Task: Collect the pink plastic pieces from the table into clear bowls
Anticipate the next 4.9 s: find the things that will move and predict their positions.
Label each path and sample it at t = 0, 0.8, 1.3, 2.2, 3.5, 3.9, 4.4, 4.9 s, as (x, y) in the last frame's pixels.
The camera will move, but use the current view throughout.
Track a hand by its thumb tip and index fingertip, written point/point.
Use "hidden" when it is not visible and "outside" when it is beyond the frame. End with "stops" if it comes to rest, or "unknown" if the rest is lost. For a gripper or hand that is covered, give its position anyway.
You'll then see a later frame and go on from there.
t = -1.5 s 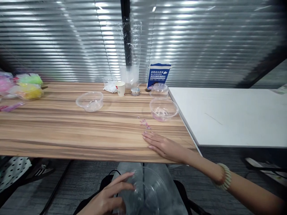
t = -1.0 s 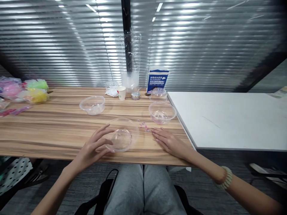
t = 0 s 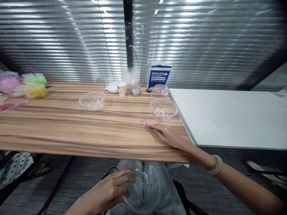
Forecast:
right hand: (154, 130)/(146, 126) (151, 128)/(144, 123) (154, 130)/(146, 125) (154, 130)/(145, 123) (147, 125)/(136, 121) (156, 124)/(145, 120) (155, 124)/(144, 120) (154, 126)/(143, 122)

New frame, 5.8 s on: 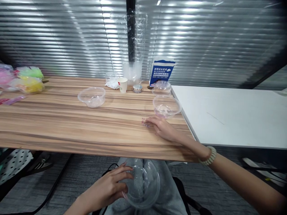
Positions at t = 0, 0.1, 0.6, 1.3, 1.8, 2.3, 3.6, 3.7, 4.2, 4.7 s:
small pink plastic pieces: (146, 124) (146, 124) (145, 125) (146, 126) (146, 126) (145, 126) (142, 133) (141, 134) (140, 138) (141, 137)
right hand: (154, 125)/(143, 122) (154, 125)/(143, 123) (156, 129)/(143, 124) (157, 128)/(146, 124) (152, 125)/(144, 126) (150, 125)/(143, 128) (144, 132)/(137, 125) (143, 132)/(136, 126) (143, 138)/(132, 132) (141, 133)/(132, 127)

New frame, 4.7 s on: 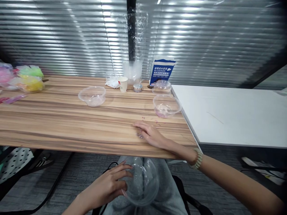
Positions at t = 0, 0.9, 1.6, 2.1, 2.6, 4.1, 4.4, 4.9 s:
clear plastic bowl: (141, 182) (138, 181) (135, 181) (135, 182) (136, 178) (108, 113) stops
clear plastic bowl: (167, 106) (167, 106) (167, 106) (167, 106) (166, 106) (165, 182) (166, 187) (162, 192)
small pink plastic pieces: (141, 136) hidden hidden hidden hidden (111, 117) stops
left hand: (125, 190)/(125, 196) (123, 186)/(124, 194) (120, 188)/(120, 192) (120, 191)/(121, 193) (111, 193)/(117, 191) (173, 141)/(174, 131) (190, 176)/(191, 161) (177, 171)/(185, 173)
right hand: (142, 132)/(132, 126) (134, 148)/(123, 148) (129, 158)/(117, 156) (134, 158)/(123, 159) (167, 118)/(162, 109) (186, 195)/(179, 200) (186, 194)/(178, 195) (186, 214)/(175, 210)

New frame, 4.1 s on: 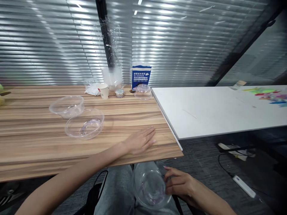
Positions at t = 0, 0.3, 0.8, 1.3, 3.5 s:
clear plastic bowl: (152, 186) (153, 191) (149, 199) (161, 160) (121, 113)
left hand: (155, 143)/(156, 132) (172, 175)/(173, 159) (157, 173)/(166, 173) (123, 145)/(130, 140) unknown
right hand: (170, 194)/(166, 201) (170, 193)/(164, 196) outside/(161, 214) (190, 187)/(178, 181) (135, 116)/(133, 111)

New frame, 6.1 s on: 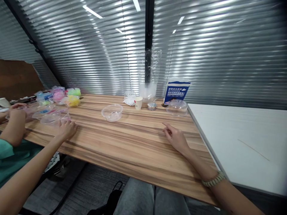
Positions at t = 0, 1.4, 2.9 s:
clear plastic bowl: (112, 112) (124, 114) (143, 119)
left hand: (78, 125)/(74, 127) (121, 110)/(122, 108) (143, 124)/(147, 123)
right hand: (165, 130)/(162, 123) (165, 131)/(160, 124) (168, 118)/(168, 116)

